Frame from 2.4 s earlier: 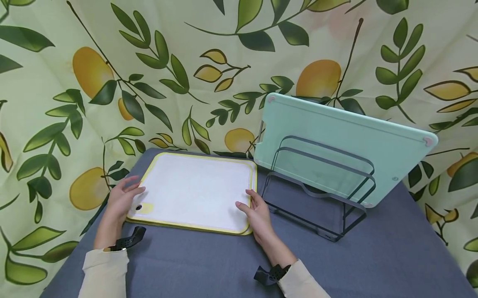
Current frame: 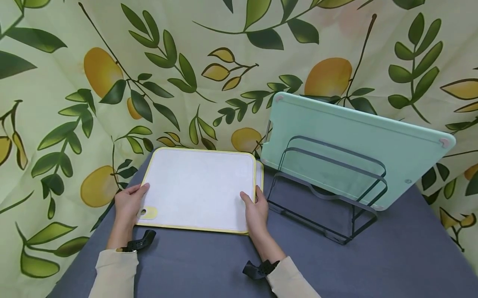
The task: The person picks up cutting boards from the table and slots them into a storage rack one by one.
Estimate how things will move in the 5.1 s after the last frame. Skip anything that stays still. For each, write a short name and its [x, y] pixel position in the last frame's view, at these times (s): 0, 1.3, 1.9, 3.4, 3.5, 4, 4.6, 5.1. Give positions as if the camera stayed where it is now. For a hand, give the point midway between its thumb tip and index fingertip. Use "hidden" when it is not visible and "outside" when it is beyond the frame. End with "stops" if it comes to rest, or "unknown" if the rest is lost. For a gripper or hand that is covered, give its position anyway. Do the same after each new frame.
white cutting board with yellow rim: [199, 188] [200, 188] [199, 189] [198, 187] [198, 186] [197, 183] [197, 180] [197, 178]
left hand: [143, 185] [144, 184] [144, 184] [143, 184] [142, 184] [140, 181] [137, 177] [135, 175]
right hand: [252, 190] [254, 192] [253, 192] [256, 191] [256, 191] [257, 188] [258, 185] [260, 184]

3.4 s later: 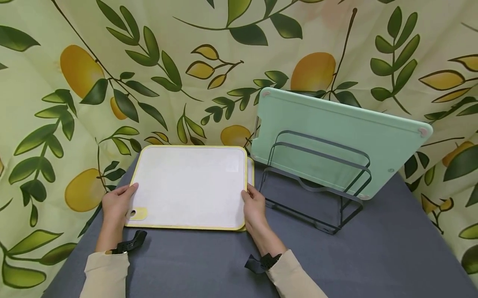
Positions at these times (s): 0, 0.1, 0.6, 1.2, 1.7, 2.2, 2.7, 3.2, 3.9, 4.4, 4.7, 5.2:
white cutting board with yellow rim: [189, 186] [189, 185] [188, 182] [187, 179] [187, 177] [185, 175] [186, 174] [185, 172] [189, 171] [196, 169] [201, 168] [207, 169]
left hand: [131, 186] [130, 186] [128, 182] [124, 179] [123, 176] [120, 175] [120, 175] [117, 172] [120, 170] [124, 167] [129, 166] [137, 166]
right hand: [247, 187] [247, 187] [247, 184] [248, 182] [250, 180] [250, 178] [252, 177] [254, 175] [258, 173] [266, 170] [274, 170] [283, 173]

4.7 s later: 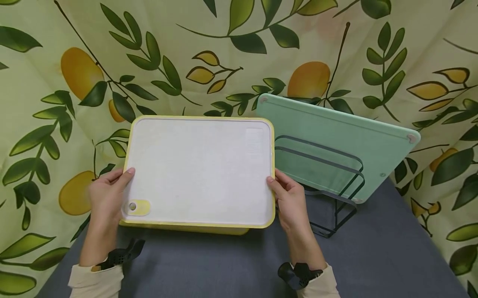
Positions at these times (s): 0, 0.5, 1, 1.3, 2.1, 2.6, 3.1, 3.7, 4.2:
white cutting board with yellow rim: [200, 171] [206, 171] [214, 173] [223, 173] [256, 169] [273, 164] [287, 157] [307, 142] [320, 131]
left hand: [127, 168] [135, 168] [144, 167] [153, 165] [186, 158] [203, 153] [216, 143] [231, 129] [243, 121]
right hand: [272, 173] [280, 176] [288, 182] [297, 181] [335, 182] [353, 178] [365, 176] [389, 164] [405, 155]

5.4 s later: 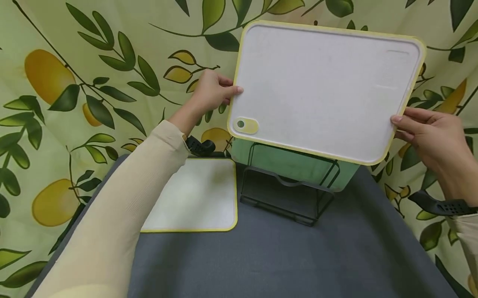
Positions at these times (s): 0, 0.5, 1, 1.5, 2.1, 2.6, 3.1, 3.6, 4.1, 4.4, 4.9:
white cutting board with yellow rim: [324, 91] [325, 90] [326, 93] [321, 103] [318, 111] [312, 120] [310, 124] [308, 129] [306, 138] [304, 143] [303, 147]
left hand: [243, 87] [245, 85] [247, 88] [245, 96] [244, 103] [241, 112] [240, 116] [239, 123] [238, 130] [238, 136] [237, 142]
right hand: [398, 111] [396, 109] [394, 113] [388, 122] [384, 130] [379, 136] [374, 143] [370, 150] [366, 159] [362, 164] [357, 169]

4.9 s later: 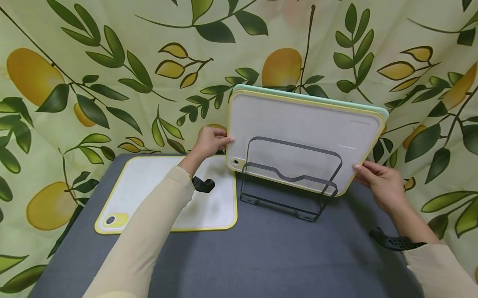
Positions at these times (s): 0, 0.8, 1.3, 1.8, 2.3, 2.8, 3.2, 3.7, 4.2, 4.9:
left hand: [234, 138] [231, 142] [204, 160] [162, 172] [123, 181] [119, 189] [115, 194] stops
right hand: [359, 163] [357, 171] [369, 162] [336, 165] [302, 164] [271, 168] [243, 175] [220, 187] [220, 194] [221, 197]

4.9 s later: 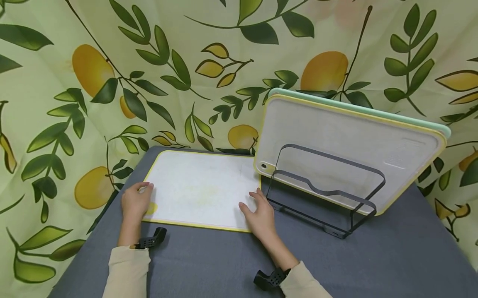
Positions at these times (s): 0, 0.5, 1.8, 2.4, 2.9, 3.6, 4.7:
white cutting board with yellow rim: [203, 189] [201, 189] [196, 190] [192, 188] [189, 187] [187, 184] [182, 174]
left hand: [148, 185] [140, 184] [131, 190] [130, 189] [127, 190] [126, 188] [116, 175]
right hand: [247, 199] [245, 200] [249, 197] [253, 195] [249, 189] [247, 184] [245, 177]

